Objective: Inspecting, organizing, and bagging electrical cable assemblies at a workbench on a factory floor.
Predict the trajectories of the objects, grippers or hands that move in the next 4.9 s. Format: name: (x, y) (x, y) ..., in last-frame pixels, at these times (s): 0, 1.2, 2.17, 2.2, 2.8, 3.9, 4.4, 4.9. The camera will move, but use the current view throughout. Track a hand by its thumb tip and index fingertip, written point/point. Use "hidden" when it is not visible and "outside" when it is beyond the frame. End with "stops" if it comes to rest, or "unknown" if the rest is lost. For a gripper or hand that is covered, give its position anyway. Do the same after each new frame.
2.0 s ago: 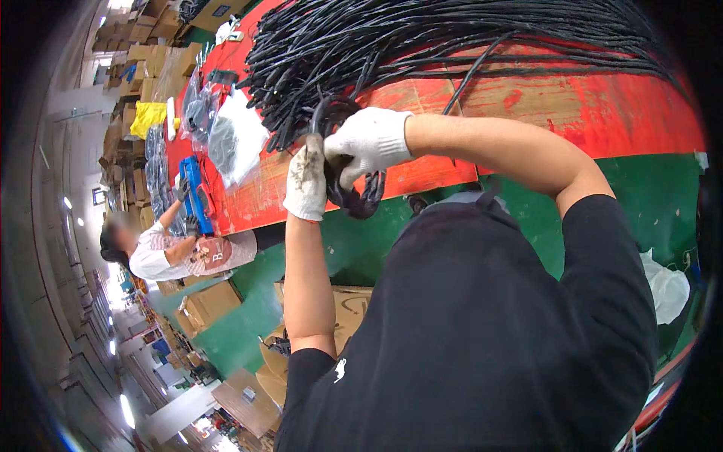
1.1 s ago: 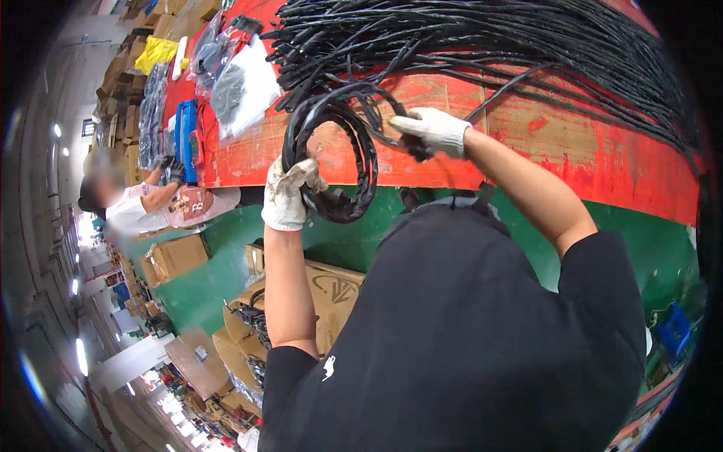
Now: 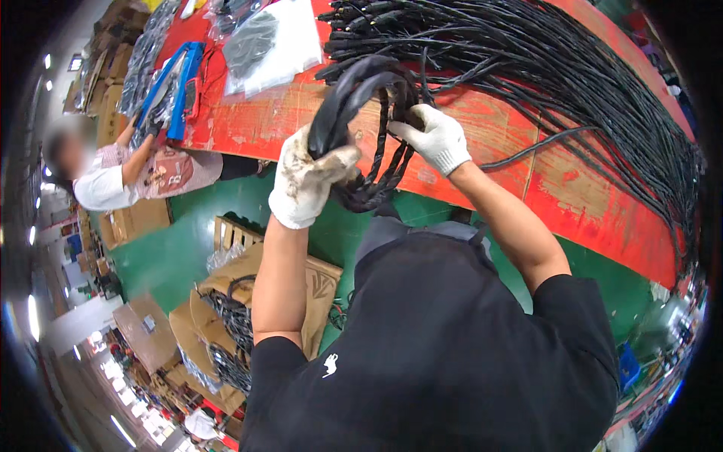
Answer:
black welding torch cable assembly: (367, 133) (222, 98) (240, 117) (237, 117) (221, 101) (227, 106) (235, 101) (248, 119)
left hand: (359, 151)/(348, 142) (275, 141)/(273, 132) (298, 169)/(303, 166) (298, 168)/(302, 165) (281, 153)/(273, 132) (243, 120)/(234, 99) (281, 126)/(263, 114) (290, 124)/(271, 123)
right hand: (396, 127)/(409, 122) (310, 104)/(310, 106) (287, 117)/(293, 113) (288, 116)/(294, 112) (301, 80)/(302, 84) (258, 96)/(272, 92) (343, 135)/(352, 138) (483, 269)/(482, 274)

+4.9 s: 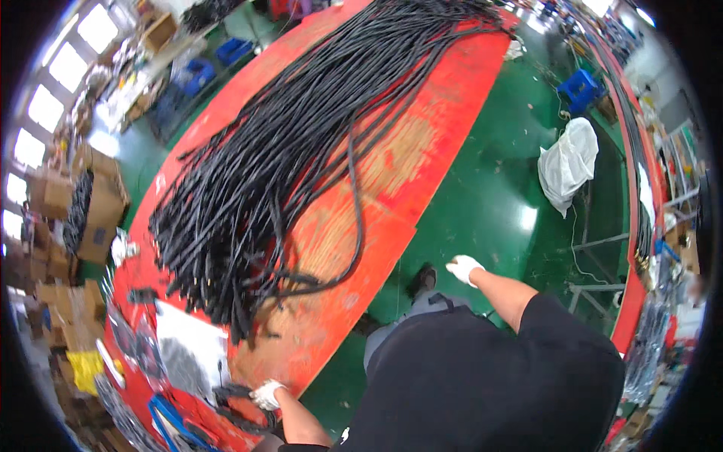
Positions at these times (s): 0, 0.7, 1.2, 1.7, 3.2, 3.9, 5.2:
black welding torch cable assembly: (243, 409) (263, 390) (282, 372) (282, 372) hidden hidden hidden
black welding torch cable assembly: hidden hidden hidden hidden (473, 45) (496, 19) (504, 34)
left hand: (265, 380)/(256, 393) (418, 180)/(405, 167) (471, 114)/(462, 108) (480, 83)/(471, 82) (504, 77)/(501, 84) (496, 54)/(492, 58) (497, 36)/(490, 34)
right hand: (447, 269)/(453, 269) (515, 220)/(513, 225) (546, 208)/(543, 211) (550, 152)/(549, 154) (487, 24)/(488, 27) outside (512, 20)/(508, 22)

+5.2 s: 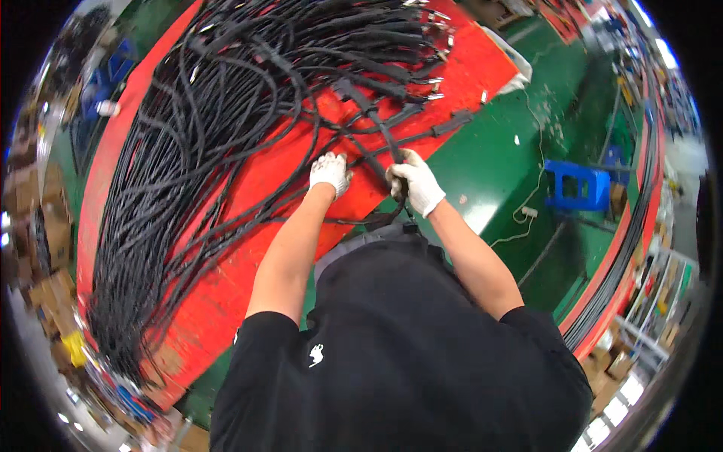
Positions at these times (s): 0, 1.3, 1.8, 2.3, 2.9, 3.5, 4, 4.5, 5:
black welding torch cable assembly: (390, 158) (346, 138) (253, 165) (286, 171) (267, 249) (284, 317) (274, 401) (279, 430) (244, 422)
left hand: (352, 174)/(343, 160) (301, 149)/(290, 148) (183, 195)/(184, 190) (297, 249)/(280, 236) (278, 298)/(228, 282) (295, 383)/(304, 371) outside outside outside/(235, 447)
right hand: (399, 161)/(396, 149) (407, 81)/(408, 70) (360, 100)/(365, 104) (237, 88)/(224, 111) (277, 281)/(262, 283) (265, 349)/(253, 352) (241, 349)/(236, 350) (225, 396)/(218, 395) (226, 449)/(226, 446)

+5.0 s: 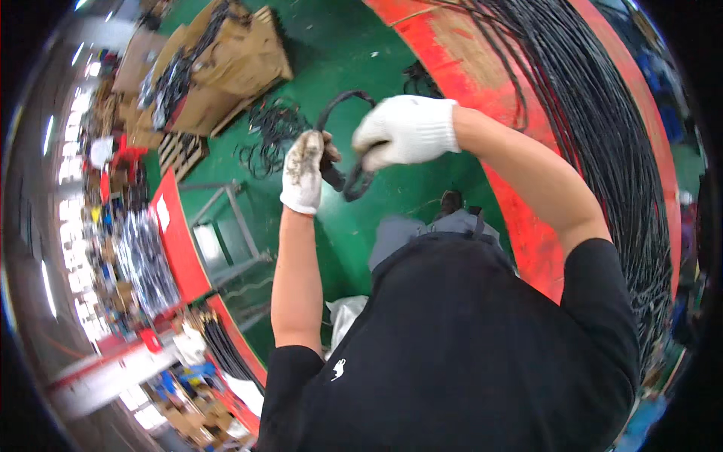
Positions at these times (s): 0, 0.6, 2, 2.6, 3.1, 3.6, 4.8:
black welding torch cable assembly: (348, 145) (379, 57) (290, 26) (275, 1) (312, 10) (354, 0) outside
left hand: (311, 136)/(326, 138) (356, 19)/(366, 33) (241, 10)/(254, 21) outside outside/(312, 3) outside/(355, 1) outside
right hand: (380, 166)/(376, 157) (374, 27)/(375, 19) (508, 105)/(515, 103) (457, 55)/(457, 50) (337, 30)/(341, 27) outside outside

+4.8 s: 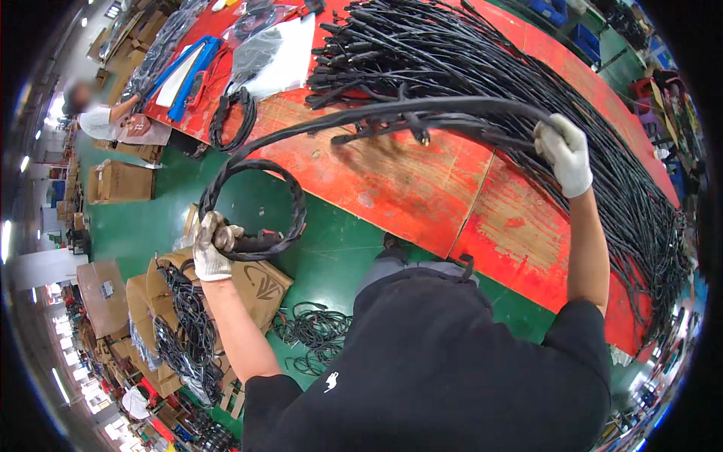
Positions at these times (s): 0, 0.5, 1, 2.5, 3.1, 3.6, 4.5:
black welding torch cable assembly: (255, 207) (289, 238) (348, 217) (483, 270) (462, 285) (419, 269) (436, 215)
left hand: (211, 214)/(220, 224) (248, 224)/(256, 235) (294, 195)/(302, 207) (479, 265)/(480, 257) (454, 252)/(454, 245) (411, 268)/(410, 268) (422, 220)/(419, 236)
right hand: (542, 132)/(536, 138) (511, 192)/(505, 189) (585, 195)/(581, 184) (475, 284)/(471, 286) (461, 295)/(432, 294) (488, 219)/(470, 208) (490, 184)/(485, 179)

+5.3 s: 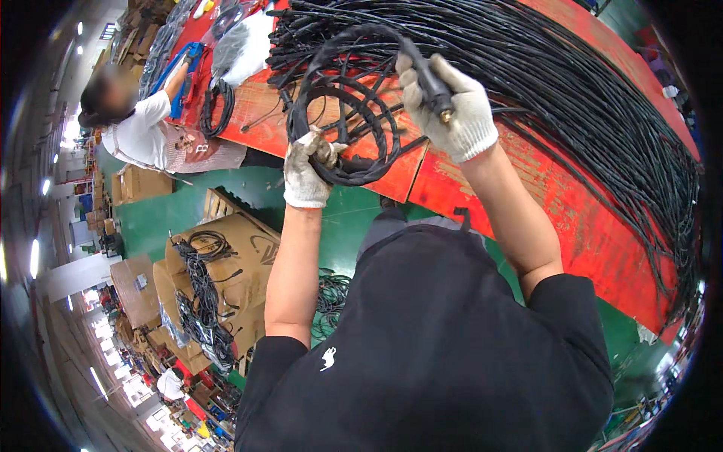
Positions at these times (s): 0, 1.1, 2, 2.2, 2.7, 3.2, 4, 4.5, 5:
black welding torch cable assembly: (345, 127) (334, 108) (249, 109) (251, 109) (254, 109) (260, 113) (250, 110) (250, 110) hidden
left hand: (312, 132)/(320, 138) (312, 159)/(311, 139) (234, 134)/(233, 135) (234, 132)/(236, 132) (240, 121)/(231, 115) (241, 129)/(230, 118) (323, 151)/(325, 132) (369, 153)/(364, 130) (536, 190)/(546, 172)
right hand: (438, 63)/(405, 64) (339, 89)/(331, 86) (255, 100)/(267, 96) (260, 103)/(269, 101) (272, 106)/(282, 104) (307, 97)/(303, 95) (396, 238)/(405, 239) (464, 288)/(469, 286) (465, 330)/(463, 329)

